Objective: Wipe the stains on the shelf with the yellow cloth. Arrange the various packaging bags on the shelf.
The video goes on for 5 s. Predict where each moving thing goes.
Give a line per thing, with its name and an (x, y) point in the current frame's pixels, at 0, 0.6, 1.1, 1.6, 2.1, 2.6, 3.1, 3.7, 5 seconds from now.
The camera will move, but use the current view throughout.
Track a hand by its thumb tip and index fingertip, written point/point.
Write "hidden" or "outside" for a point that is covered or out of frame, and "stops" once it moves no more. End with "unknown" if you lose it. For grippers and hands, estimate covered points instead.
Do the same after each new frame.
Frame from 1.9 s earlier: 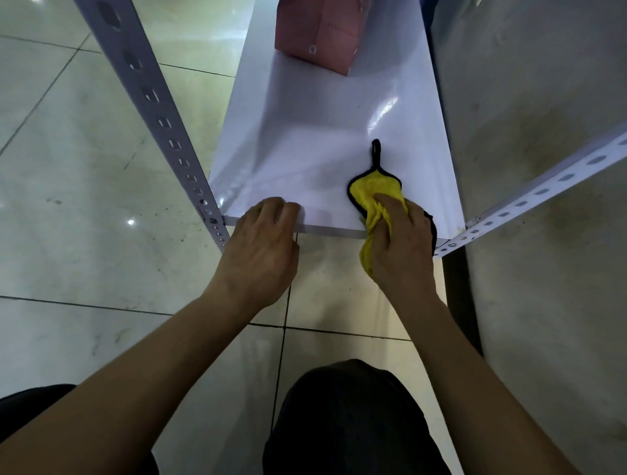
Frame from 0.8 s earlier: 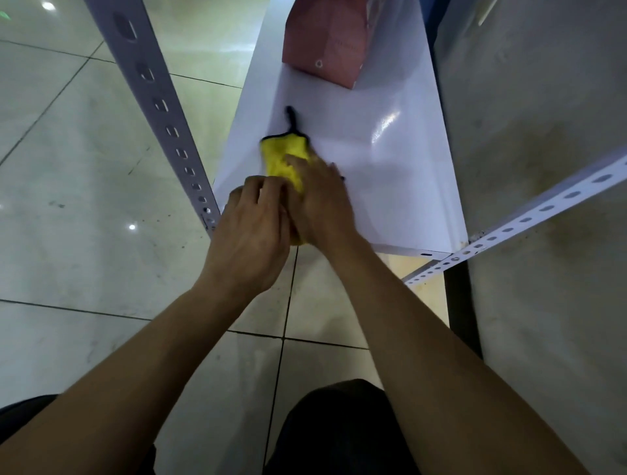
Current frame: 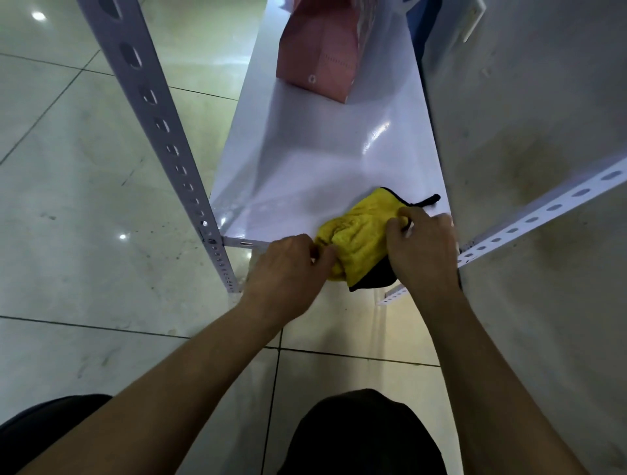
yellow cloth with black trim: (362, 238) (348, 289) hidden hidden hidden hidden hidden hidden hidden
left hand: (331, 243)/(313, 261) (337, 289)/(308, 273) unknown
right hand: (402, 218)/(400, 210) (388, 275)/(398, 240) unknown

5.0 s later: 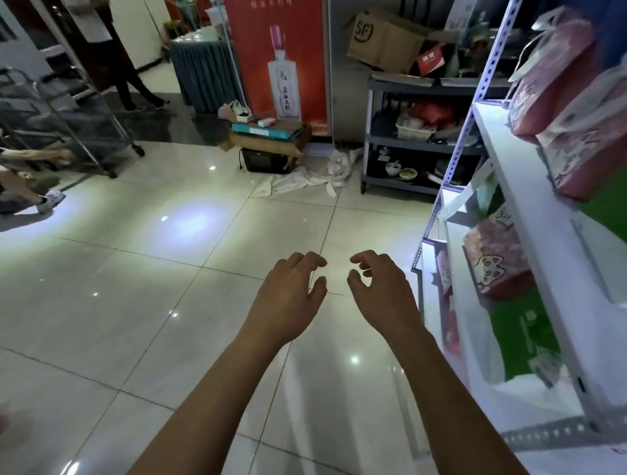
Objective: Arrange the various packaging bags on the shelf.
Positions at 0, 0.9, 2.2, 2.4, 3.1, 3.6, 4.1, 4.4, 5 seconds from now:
left hand: (322, 276)/(324, 260) (309, 148)/(318, 143) (420, 23)/(432, 21) outside outside outside outside outside outside
right hand: (352, 270)/(351, 258) (344, 161)/(348, 155) (439, 27)/(450, 24) outside outside outside outside outside outside

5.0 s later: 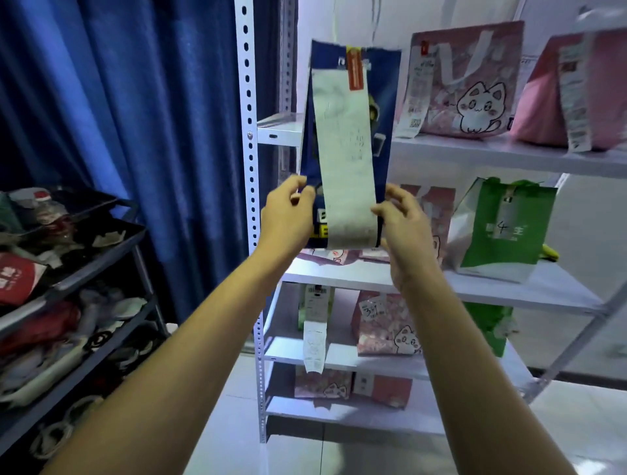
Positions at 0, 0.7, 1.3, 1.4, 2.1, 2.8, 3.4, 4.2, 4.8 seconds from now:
blue paper bag with long receipt: (348, 147) (315, 262) (298, 262) (297, 264) (277, 295) (265, 290) (292, 249) (302, 238) (309, 254)
pink patterned cat bag: (328, 255) (328, 255) (328, 255) (341, 196) (338, 212) (374, 96) (363, 34) (333, 62) (328, 74)
left hand: (309, 186)/(314, 184) (284, 252)/(291, 259) (263, 256)/(271, 263) (263, 258)/(270, 267) (242, 280)/(250, 288) (229, 264)/(240, 274) (260, 228)/(270, 235) (275, 223)/(283, 229) (286, 237)/(292, 246)
right hand: (376, 206)/(378, 185) (337, 275)/(332, 267) (350, 238)/(353, 236) (346, 234)/(351, 233) (372, 235)/(371, 235) (441, 125)/(439, 126) (425, 30)/(423, 34) (370, 78)/(367, 82) (376, 127)/(377, 121)

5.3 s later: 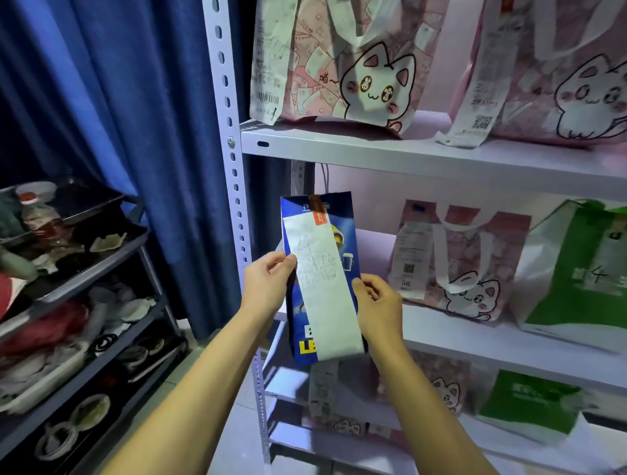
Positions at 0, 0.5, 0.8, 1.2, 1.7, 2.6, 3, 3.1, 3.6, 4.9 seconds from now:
blue paper bag with long receipt: (322, 277) (336, 245) (335, 242) (331, 244) (365, 231) stops
pink patterned cat bag: (549, 67) (549, 67) (549, 67) (549, 67) (549, 67) (549, 67) (549, 67) (549, 67) (576, 58) outside
left hand: (293, 258)/(298, 262) (307, 282)/(312, 268) (306, 282)/(309, 263) (303, 282)/(312, 262) (352, 244)/(367, 231) (583, 153)/(617, 146) (615, 76)/outside (595, 50)/(596, 37) (507, 68)/(477, 65) (610, 82)/(603, 67)
right hand: (357, 277)/(351, 278) (364, 264)/(357, 264) (355, 268)/(348, 265) (359, 268)/(359, 257) (404, 234)/(404, 219) outside outside outside outside outside

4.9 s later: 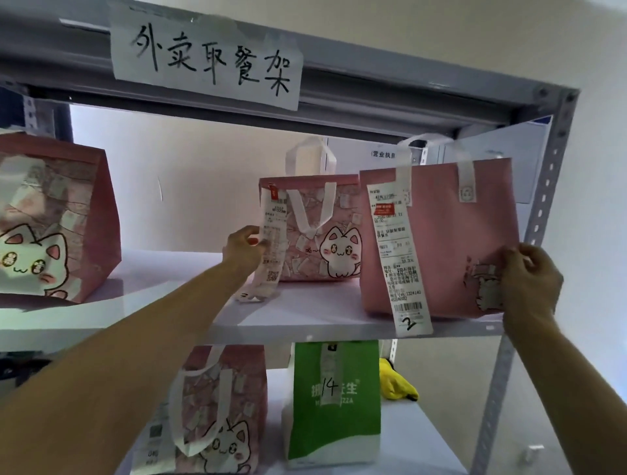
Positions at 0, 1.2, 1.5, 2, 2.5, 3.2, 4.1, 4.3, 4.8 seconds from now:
pink patterned cat bag: (312, 230) (290, 233) (270, 236) (270, 236) (270, 236) (360, 230) (397, 237) (389, 238) (383, 236)
plain pink bag with small cartoon: (439, 240) (356, 247) (278, 241) (225, 233) (223, 223) (229, 223) stops
left hand: (268, 242)/(266, 231) (255, 282)/(265, 265) (167, 284)/(166, 264) (153, 272)/(138, 244) (167, 260)/(165, 247) (309, 245)/(305, 215) (362, 250)/(354, 234) (361, 254)/(351, 239) (326, 255)/(323, 232)
right hand: (512, 248)/(506, 242) (427, 255)/(419, 258) (351, 259)/(336, 254) (292, 249)/(291, 239) (287, 250)/(287, 240) (396, 240)/(401, 231) (450, 257)/(453, 248) (447, 260)/(451, 247) (419, 244)/(423, 225)

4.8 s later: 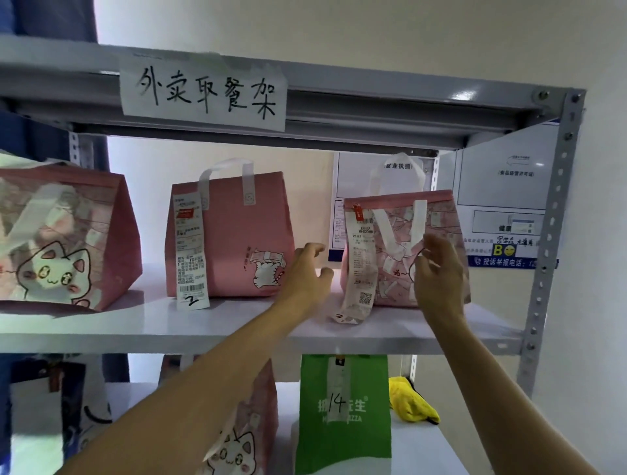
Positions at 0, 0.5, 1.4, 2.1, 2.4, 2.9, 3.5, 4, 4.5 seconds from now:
pink patterned cat bag: (61, 238) (61, 238) (61, 238) (79, 237) (83, 234) (98, 232) (33, 295) stops
left hand: (325, 268)/(323, 245) (192, 271)/(161, 253) (100, 247)/(101, 229) outside outside (10, 282)/(22, 270) outside/(31, 313) (38, 467)/(67, 451) outside
right hand: (421, 257)/(425, 236) (283, 270)/(298, 241) (210, 254)/(219, 226) (79, 285)/(93, 257) (88, 284)/(106, 256) (116, 276)/(139, 252) (106, 306)/(110, 284) (141, 431)/(132, 410) outside

